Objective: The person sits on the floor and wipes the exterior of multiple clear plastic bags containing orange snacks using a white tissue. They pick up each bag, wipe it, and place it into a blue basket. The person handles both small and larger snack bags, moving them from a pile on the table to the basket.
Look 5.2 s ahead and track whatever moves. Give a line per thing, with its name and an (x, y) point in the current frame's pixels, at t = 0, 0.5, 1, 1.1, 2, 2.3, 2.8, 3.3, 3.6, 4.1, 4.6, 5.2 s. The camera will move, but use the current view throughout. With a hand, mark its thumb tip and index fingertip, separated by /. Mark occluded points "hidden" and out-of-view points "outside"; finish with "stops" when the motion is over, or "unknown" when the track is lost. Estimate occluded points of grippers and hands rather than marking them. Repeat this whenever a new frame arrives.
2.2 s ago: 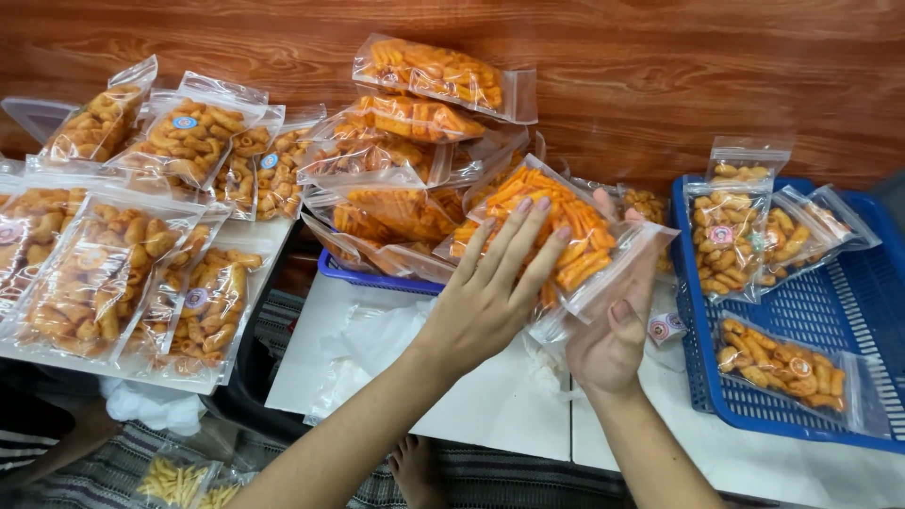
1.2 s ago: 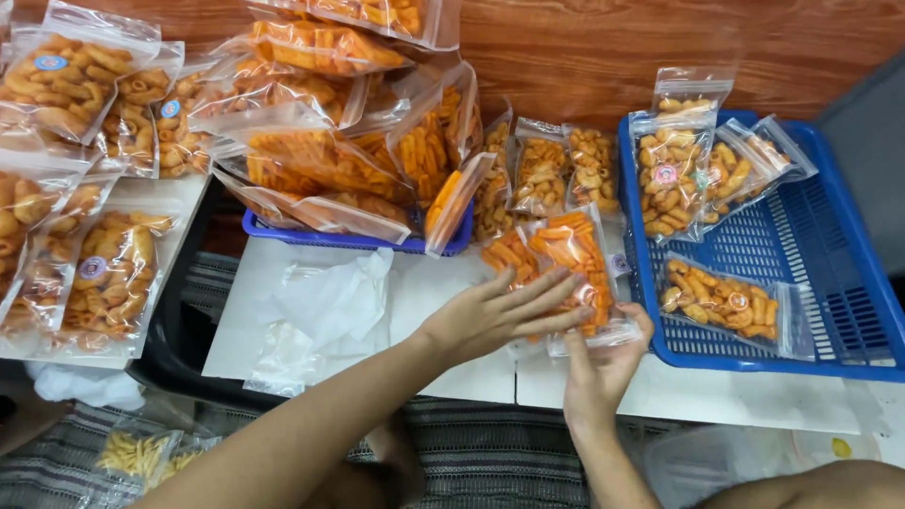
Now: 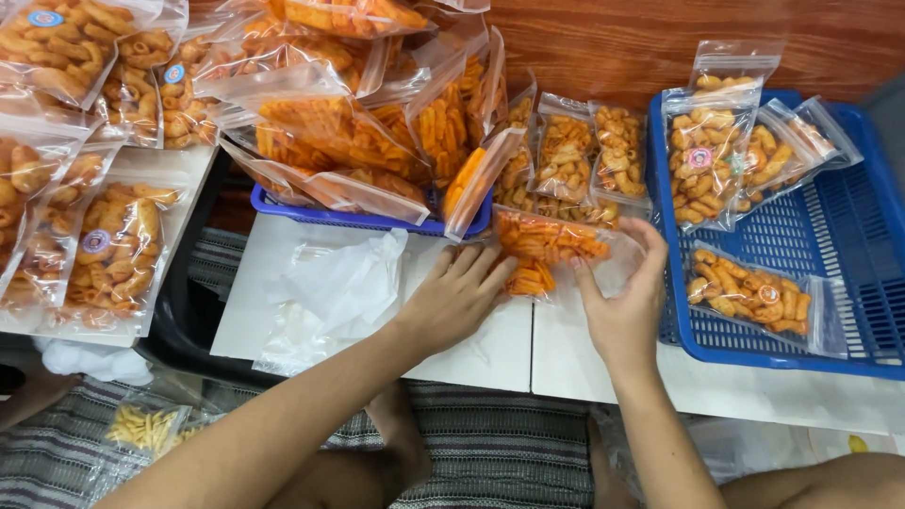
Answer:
clear bag of orange snack sticks: (475, 182) (475, 182) (473, 184) (473, 182) (484, 182) (501, 186) (577, 194) (641, 246) (626, 217) (586, 215) stops
bag of reddish-brown chips: hidden hidden hidden hidden (363, 182) (379, 186) (476, 229) (577, 271) (594, 231) (602, 176) (625, 154) (599, 138)
left hand: (510, 296)/(514, 259) (523, 306)/(527, 273) (400, 225)/(404, 173) (389, 216)/(396, 167) (402, 188)/(392, 186) (402, 169)/(410, 184) (482, 147)/(479, 145) (585, 187)/(577, 179) (594, 145)/(587, 143) (539, 109)/(553, 85) (583, 154)/(578, 122) (453, 176)/(428, 130)
right hand: (579, 262)/(636, 219) (558, 267)/(584, 233) (423, 239)/(509, 155) (423, 228)/(504, 152) (437, 213)/(512, 148) (440, 214)/(512, 157) (572, 238)/(587, 194) (659, 238)/(670, 200) (618, 227)/(692, 175) (567, 300)/(614, 276) (608, 250)/(614, 217) (527, 258)/(573, 209)

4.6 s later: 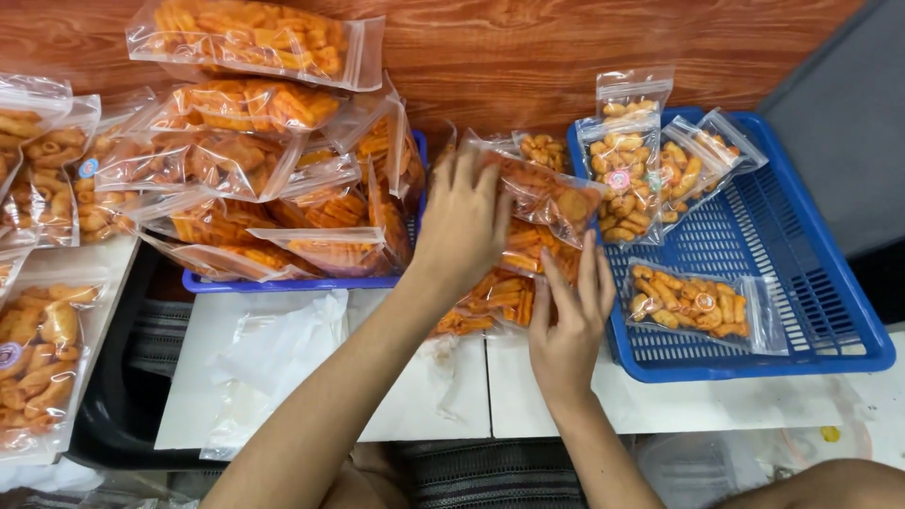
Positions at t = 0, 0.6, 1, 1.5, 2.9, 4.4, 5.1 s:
bag of reddish-brown chips: (540, 191) (519, 175) stops
clear bag of orange snack sticks: (325, 250) (325, 250) (325, 250) (324, 261) (297, 288) (476, 242) (479, 264)
left hand: (505, 194)/(496, 164) (365, 241)/(333, 201) (331, 252)/(317, 225) (321, 247)/(332, 246) (271, 283)/(300, 268) (473, 369)/(476, 310) (454, 332)/(460, 302)
right hand: (544, 282)/(542, 251) (466, 301)/(501, 249) (471, 306)/(502, 253) (481, 328)/(524, 265) (389, 338)/(444, 245) (513, 255)/(510, 229) (474, 293)/(501, 257)

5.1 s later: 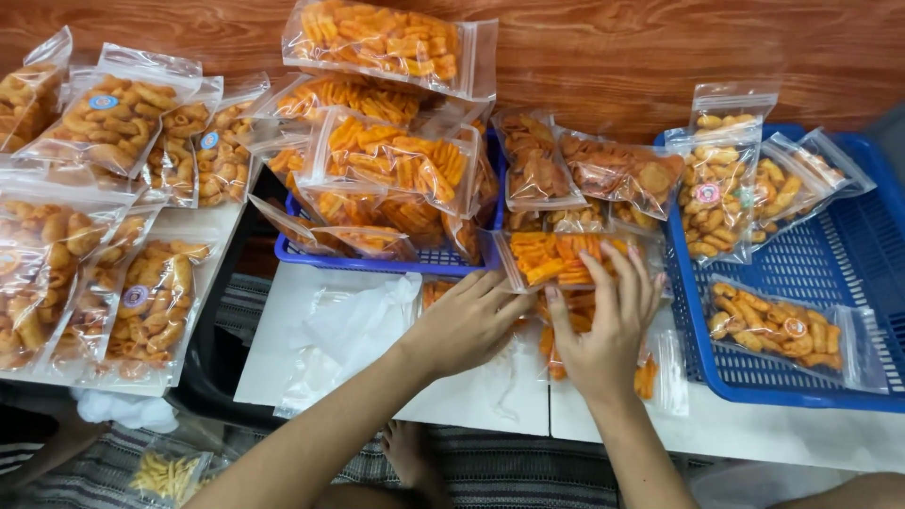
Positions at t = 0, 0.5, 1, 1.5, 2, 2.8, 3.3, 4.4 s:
small bag of reddish-brown chips: (534, 160) (534, 160) (534, 160) (532, 146) (694, 136) (676, 333) (601, 330) (522, 361)
clear bag of orange snack sticks: (396, 158) (396, 158) (383, 160) (392, 148) (510, 155) (548, 232) (624, 239) (600, 232)
left hand: (524, 326)/(535, 297) (506, 296)/(512, 281) (426, 203)/(462, 157) (441, 183)/(472, 157) (545, 243)/(589, 218) (632, 249)/(673, 218) (625, 266)/(643, 236) (545, 390)/(546, 336)
right hand: (552, 289)/(583, 256) (551, 299)/(558, 309) (490, 240)/(499, 184) (500, 175)/(507, 136) (742, 195)/(774, 162) (767, 371)/(766, 357) (678, 357)/(674, 338) (579, 352)/(586, 323)

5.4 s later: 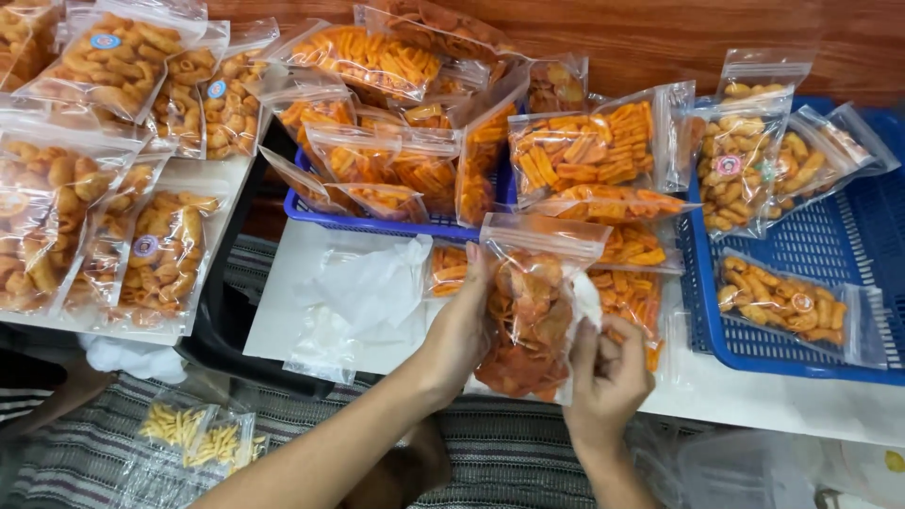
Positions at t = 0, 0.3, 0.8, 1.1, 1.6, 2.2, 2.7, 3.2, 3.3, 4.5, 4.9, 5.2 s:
small bag of reddish-brown chips: (529, 311) (541, 304) (585, 281) (588, 250) (601, 258) (593, 258) (579, 287) (557, 282) (563, 279) (590, 251) (583, 315) (575, 283)
crumpled white tissue: (584, 300) (579, 266) (624, 270) (590, 236) (599, 300) (592, 317) (596, 248) (561, 284) (585, 249) (634, 246) (622, 298) (613, 257)
left hand: (484, 216)/(529, 240) (492, 228)/(553, 226) (558, 208)/(607, 205) (551, 177)/(581, 184) (576, 155)/(577, 181) (593, 165)/(581, 197) (604, 193)/(600, 215) (553, 218)/(566, 217) (555, 212)/(562, 209) (563, 192)/(592, 195) (596, 190)/(629, 207) (596, 166)/(635, 187)
right hand: (581, 327)/(590, 320) (569, 297)/(584, 292) (636, 300)/(637, 278) (611, 263)/(604, 242) (630, 309)/(620, 293) (616, 322)/(607, 312) (608, 286)/(594, 269) (585, 298)/(573, 284) (598, 280)/(583, 265) (658, 276)/(636, 263) (645, 307)/(645, 302) (636, 270)/(634, 269)

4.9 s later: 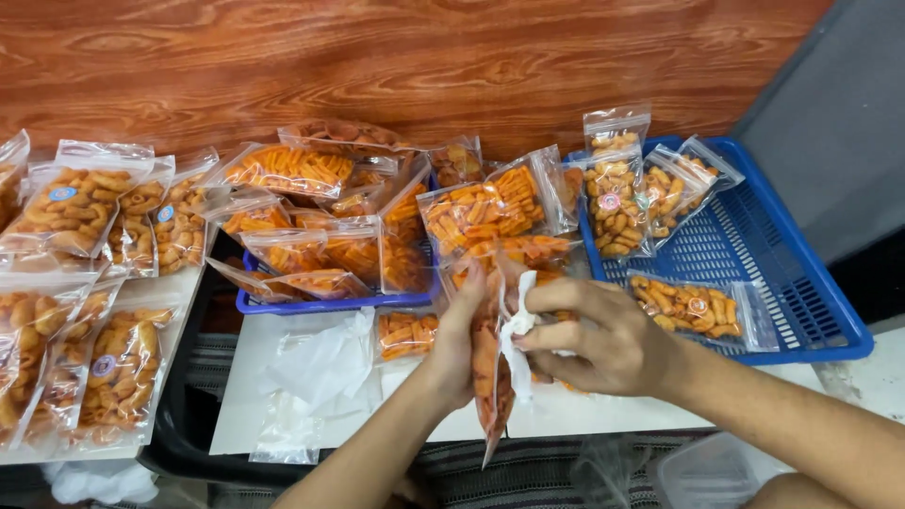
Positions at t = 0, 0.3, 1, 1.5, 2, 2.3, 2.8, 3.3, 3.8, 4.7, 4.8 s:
small bag of reddish-brown chips: (489, 353) (473, 328) (453, 278) (454, 279) (386, 288) (418, 290) (430, 313) (404, 337) (347, 376) (332, 393) (329, 396)
crumpled white tissue: (519, 334) (504, 300) (498, 287) (514, 322) (505, 321) (546, 260) (521, 296) (497, 333) (473, 368) (420, 399) (418, 400)
left hand: (473, 250)/(515, 256) (471, 232)/(515, 239) (446, 215)/(495, 223) (432, 217)/(462, 208) (414, 234)/(425, 239) (425, 244)/(422, 244) (428, 264)/(430, 267) (400, 287)/(412, 300) (346, 330)/(358, 347) (375, 359)/(331, 319) (370, 359)/(325, 317)
right hand: (526, 339)/(522, 335) (508, 310)/(508, 309) (503, 289)/(502, 288) (501, 314)/(509, 313) (497, 316)/(488, 302) (518, 262)/(514, 268) (511, 305)/(490, 297) (490, 332)/(466, 310) (469, 367)/(442, 362) (438, 409)/(391, 390) (433, 412)/(386, 390)

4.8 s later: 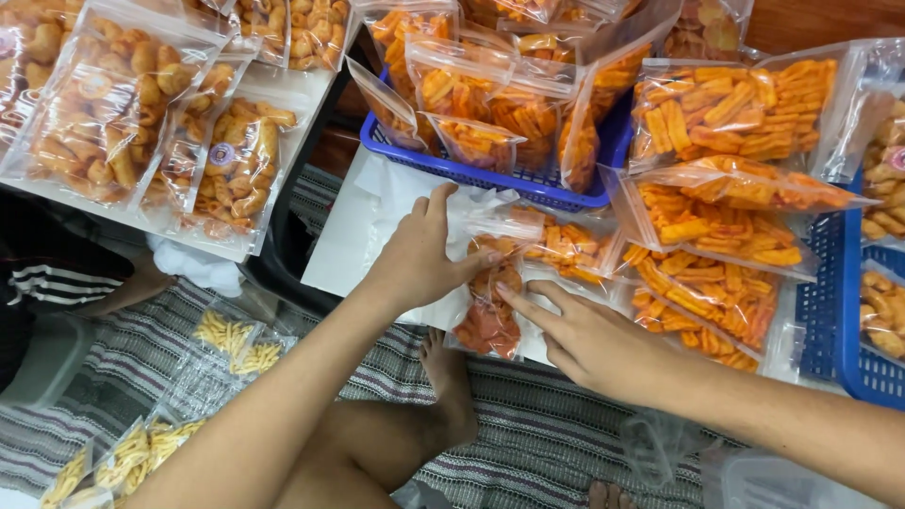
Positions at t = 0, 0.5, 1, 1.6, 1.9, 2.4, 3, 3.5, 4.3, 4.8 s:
small bag of orange snack sticks: (566, 247) (555, 240) (553, 240) (593, 254) (663, 244) (727, 258) (757, 248) (717, 270) (790, 256) (824, 226)
small bag of reddish-brown chips: (492, 294) (459, 276) (461, 283) (498, 281) stops
crumpled white tissue: (537, 320) hidden hidden hidden hidden (853, 197) (632, 278) (696, 201) (759, 177) (715, 258)
left hand: (500, 256)/(454, 188) (464, 249)/(459, 182) (475, 249)/(473, 200) (512, 226)/(517, 223) (646, 271)/(640, 234) (669, 298)/(660, 242) (614, 214)/(654, 237) (638, 210)/(682, 206) (701, 206)/(726, 189) (703, 170)/(732, 177)
right hand: (552, 338)/(502, 295) (560, 300)/(529, 280) (583, 255)/(581, 234) (614, 298)/(593, 244) (669, 275)/(639, 232) (818, 241)/(846, 175) (660, 401)/(639, 330) (679, 335)/(679, 258) (711, 334)/(718, 234) (728, 322)/(698, 293)

